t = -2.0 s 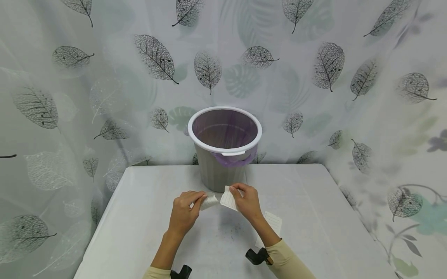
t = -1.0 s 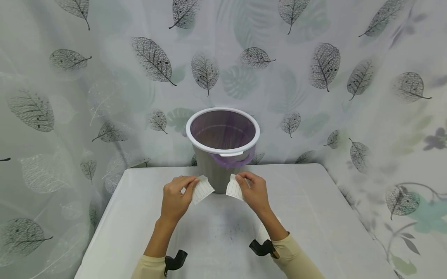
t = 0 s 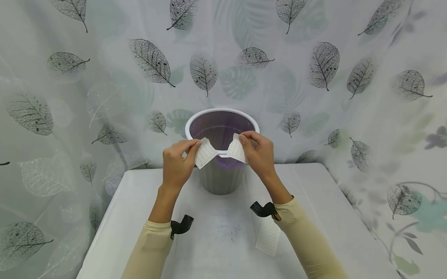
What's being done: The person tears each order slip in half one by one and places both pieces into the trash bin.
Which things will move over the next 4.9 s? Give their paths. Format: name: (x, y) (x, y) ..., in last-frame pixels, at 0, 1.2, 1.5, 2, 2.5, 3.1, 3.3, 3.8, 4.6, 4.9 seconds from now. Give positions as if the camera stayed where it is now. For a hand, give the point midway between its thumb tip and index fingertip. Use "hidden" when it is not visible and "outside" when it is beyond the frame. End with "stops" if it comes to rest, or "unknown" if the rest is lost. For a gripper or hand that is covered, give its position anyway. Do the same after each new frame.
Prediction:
torn half of white order slip: (205, 153) (213, 141) hidden hidden hidden hidden hidden hidden hidden hidden
torn half of white order slip: (237, 150) (229, 136) hidden hidden hidden hidden hidden hidden hidden hidden
white lined order slip: (269, 236) (269, 236) (269, 236) (269, 236) (269, 236) (269, 236) (269, 236) (269, 236) (251, 234) (245, 228)
left hand: (202, 143) (212, 130) (212, 130) (207, 143) (223, 177) (241, 217) (241, 224) (243, 232) (247, 223) (240, 216)
right hand: (242, 137) (232, 126) (233, 127) (251, 130) (263, 148) (265, 187) (267, 198) (269, 216) (257, 217) (254, 209)

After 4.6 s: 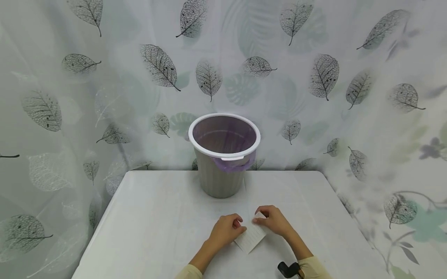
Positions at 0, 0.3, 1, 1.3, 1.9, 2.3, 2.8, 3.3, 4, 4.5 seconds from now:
white lined order slip: (251, 234) (246, 227) (233, 206) (230, 202) (231, 200) (232, 199) (233, 200) (233, 199) stops
left hand: (246, 226) (239, 219) (229, 195) (227, 191) (229, 193) (231, 192) (231, 190) (229, 188) stops
right hand: (256, 220) (253, 212) (242, 194) (234, 192) (233, 190) (232, 190) (233, 187) (235, 186) stops

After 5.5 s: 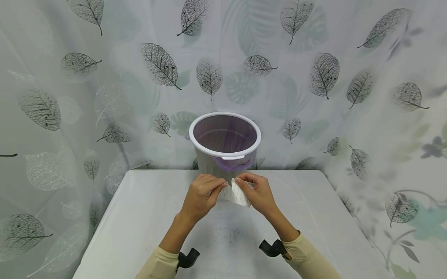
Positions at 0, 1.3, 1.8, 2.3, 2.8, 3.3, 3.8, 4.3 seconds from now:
white lined order slip: (234, 194) (237, 192) (238, 192) (238, 192) (243, 191) (246, 189) (244, 179) (244, 160)
torn half of white order slip: hidden hidden hidden hidden (224, 190) (221, 190) (218, 175) (219, 160)
left hand: (228, 186) (228, 186) (228, 186) (228, 186) (226, 184) (223, 179) (218, 163) (217, 148)
right hand: (238, 182) (240, 181) (240, 181) (241, 181) (243, 180) (245, 177) (245, 166) (245, 147)

